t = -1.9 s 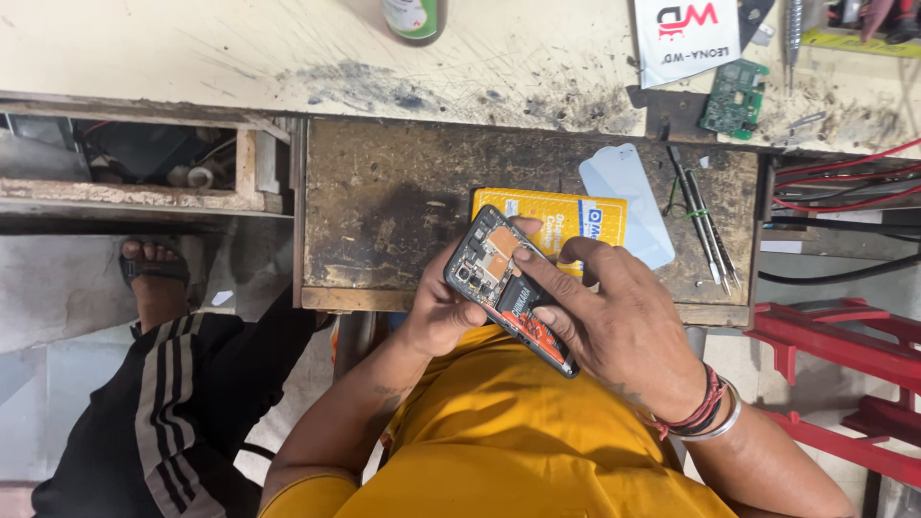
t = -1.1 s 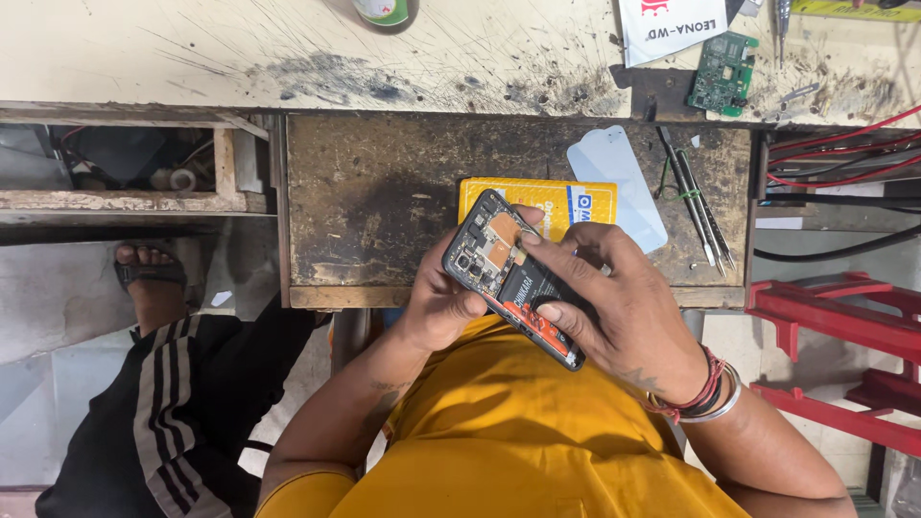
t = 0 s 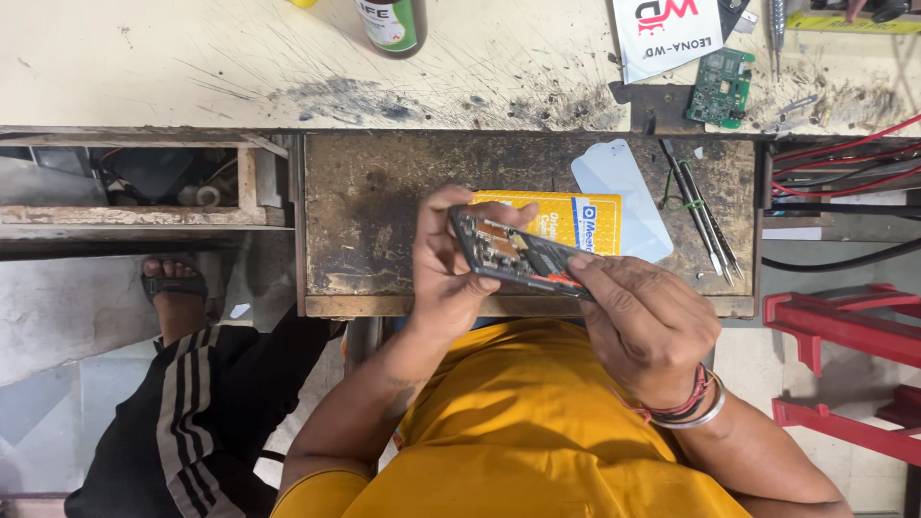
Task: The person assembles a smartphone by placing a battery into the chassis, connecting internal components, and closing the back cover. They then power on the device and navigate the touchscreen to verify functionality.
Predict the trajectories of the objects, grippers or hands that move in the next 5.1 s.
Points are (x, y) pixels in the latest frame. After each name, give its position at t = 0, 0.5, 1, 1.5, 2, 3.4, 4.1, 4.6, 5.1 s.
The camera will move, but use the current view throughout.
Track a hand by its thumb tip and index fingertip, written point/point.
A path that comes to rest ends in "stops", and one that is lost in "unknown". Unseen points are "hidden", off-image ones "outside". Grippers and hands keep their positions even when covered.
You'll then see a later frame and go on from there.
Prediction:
black smartphone with exposed back: (530, 259) (534, 294) (513, 272) (506, 253) (493, 239) stops
left hand: (498, 277)/(478, 206) (494, 298)/(499, 271) (485, 249)/(480, 224) (481, 218)/(486, 208) (471, 202)/(474, 196) (473, 192)/(473, 189) stops
right hand: (595, 289)/(581, 259) (565, 305)/(565, 279) (540, 299)/(558, 261) (532, 277)/(543, 246) (522, 259)/(527, 227) stops

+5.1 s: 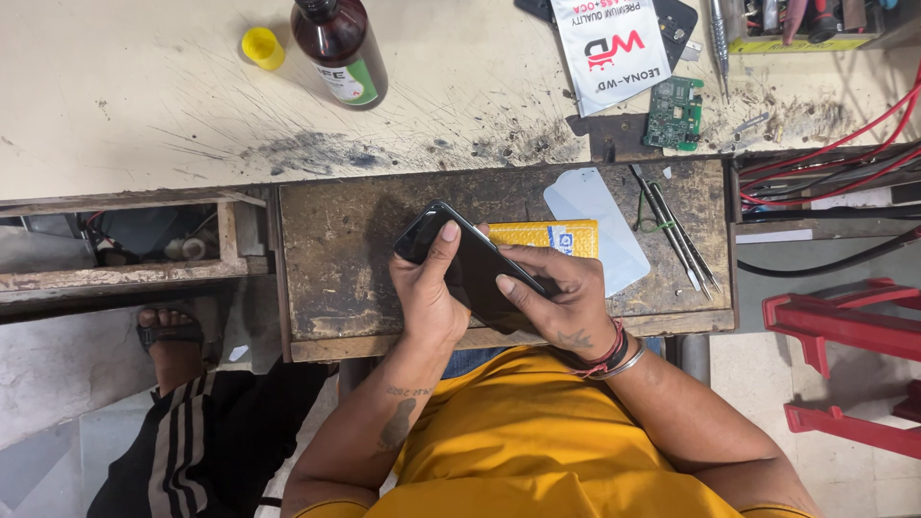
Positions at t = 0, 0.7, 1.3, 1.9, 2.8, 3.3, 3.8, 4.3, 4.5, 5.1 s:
black smartphone with exposed back: (471, 269) (472, 267) (470, 268) (498, 248) (480, 225) (490, 236) (520, 253) (519, 257) (515, 250) (515, 246)
left hand: (452, 229)/(452, 225) (454, 230)/(454, 226) (452, 230)/(452, 226) (422, 240)/(476, 183) (401, 216)/(520, 174) (410, 221)/(529, 190) (462, 219)/(562, 226) (463, 213)/(565, 230) (457, 206)/(553, 215) (452, 207)/(540, 194)
right hand: (503, 282)/(505, 252) (504, 283)/(504, 253) (505, 282)/(504, 252) (538, 260)/(547, 213) (511, 312)/(521, 259) (553, 300)/(537, 295) (558, 246)/(584, 196) (575, 130)/(584, 144) (602, 184)/(610, 183) (523, 336)/(544, 224)

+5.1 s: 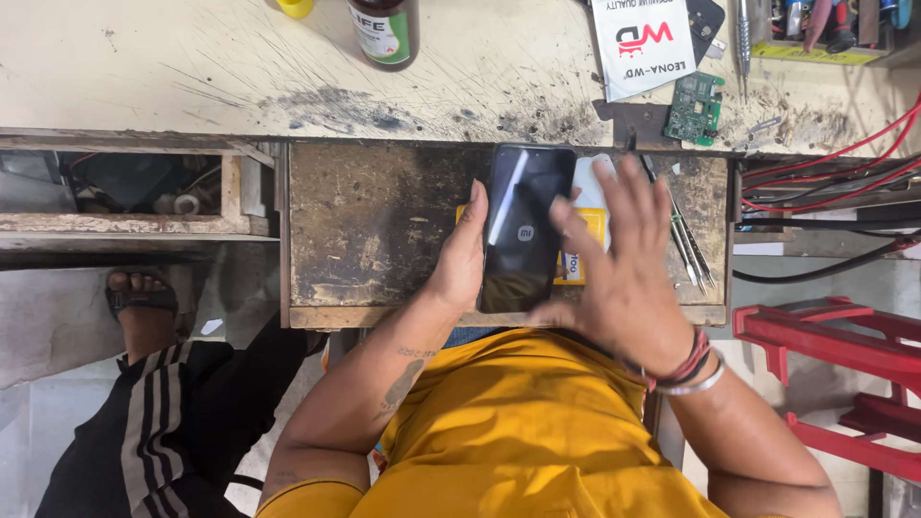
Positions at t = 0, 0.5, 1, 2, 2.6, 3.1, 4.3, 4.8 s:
black smartphone with exposed back: (525, 227) (528, 228) (526, 221) (514, 210) (517, 209) (519, 216) (494, 147) (490, 151)
left hand: (467, 182)/(554, 178) (470, 185)/(556, 190) (467, 179)/(549, 170) (448, 173)/(540, 164) (449, 172)/(552, 170) (456, 179)/(554, 172) (431, 95)/(549, 103) (426, 101)/(546, 100)
right hand: (526, 317)/(563, 204) (571, 200)/(599, 140) (518, 347)/(535, 279) (478, 326)/(529, 263) (518, 301)/(582, 233) (519, 303)/(583, 223) (541, 302)/(544, 261) (513, 313)/(504, 279)

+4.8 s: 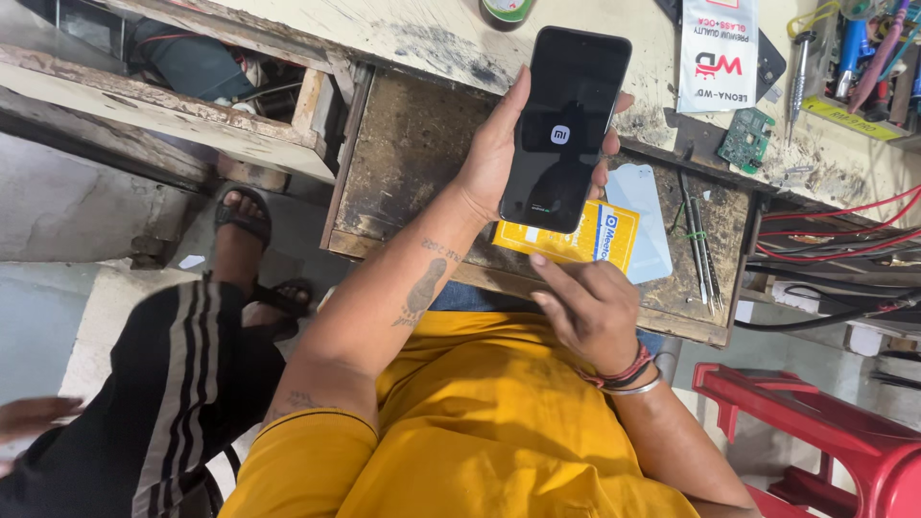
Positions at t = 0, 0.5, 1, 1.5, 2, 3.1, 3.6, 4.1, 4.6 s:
black smartphone with exposed back: (563, 129) (563, 140) (564, 144) (566, 149) (550, 157) (553, 158) (553, 154) (566, 172) (577, 181)
left hand: (521, 67)/(626, 96) (525, 76)/(617, 101) (527, 81)/(622, 106) (530, 81)/(623, 114) (511, 86)/(609, 116) (517, 83)/(616, 125) (493, 82)/(617, 121) (511, 103)/(620, 141) (532, 120)/(626, 154)
right hand: (536, 291)/(539, 255) (558, 277)/(560, 266) (557, 276)/(559, 265) (556, 277)/(558, 266) (542, 296)/(544, 284) (546, 293)/(547, 283) (550, 297)/(550, 288) (576, 284)/(570, 272) (593, 248)/(563, 239)

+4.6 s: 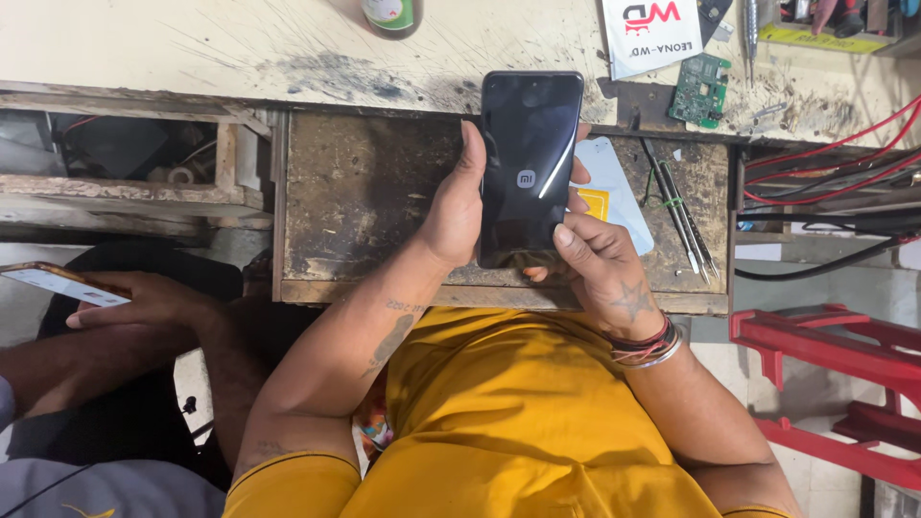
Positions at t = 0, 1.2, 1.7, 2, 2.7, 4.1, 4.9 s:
black smartphone with exposed back: (527, 170) (558, 166) (552, 169) (544, 171) (547, 157) (534, 173) (533, 172)
left hand: (457, 124)/(569, 132) (503, 140)/(594, 151) (500, 143)/(578, 161) (491, 133)/(579, 163) (488, 127)/(578, 149) (483, 139)/(571, 163) (482, 139)/(567, 161)
right hand: (562, 232)/(533, 228) (580, 227)/(549, 219) (570, 232)/(553, 244) (566, 233)/(541, 231) (544, 279)/(529, 241) outside/(775, 509) outside/(769, 484)

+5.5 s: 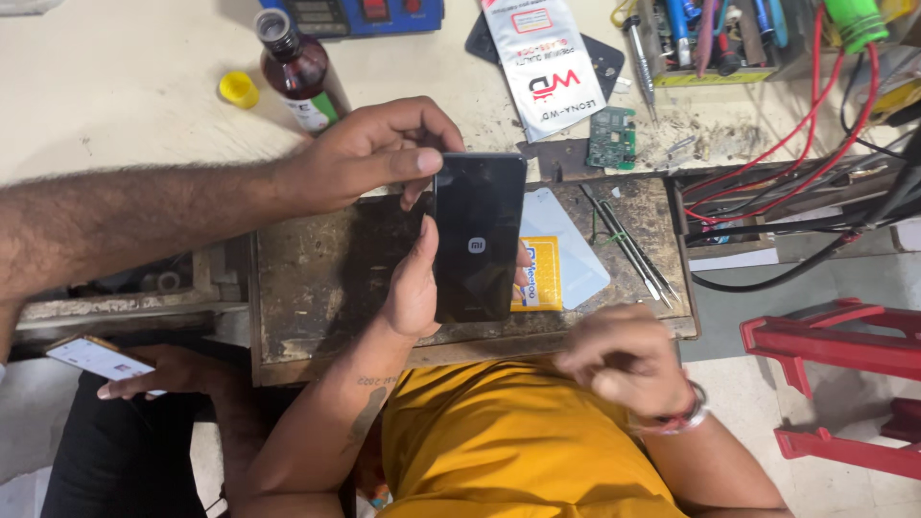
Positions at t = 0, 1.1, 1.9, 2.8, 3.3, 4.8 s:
black smartphone with exposed back: (476, 237) (486, 234) (480, 236) (472, 239) (479, 238) (389, 311)
left hand: (419, 215)/(509, 220) (424, 213)/(515, 224) (421, 218)/(477, 194) (415, 216)/(506, 227) (427, 214)/(504, 214) (304, 301)/(416, 311)
right hand: (602, 381)/(570, 364) (488, 360)/(468, 320) (456, 276)/(459, 183) (551, 277)/(538, 273) (550, 284)/(539, 275) (526, 296)/(519, 281)

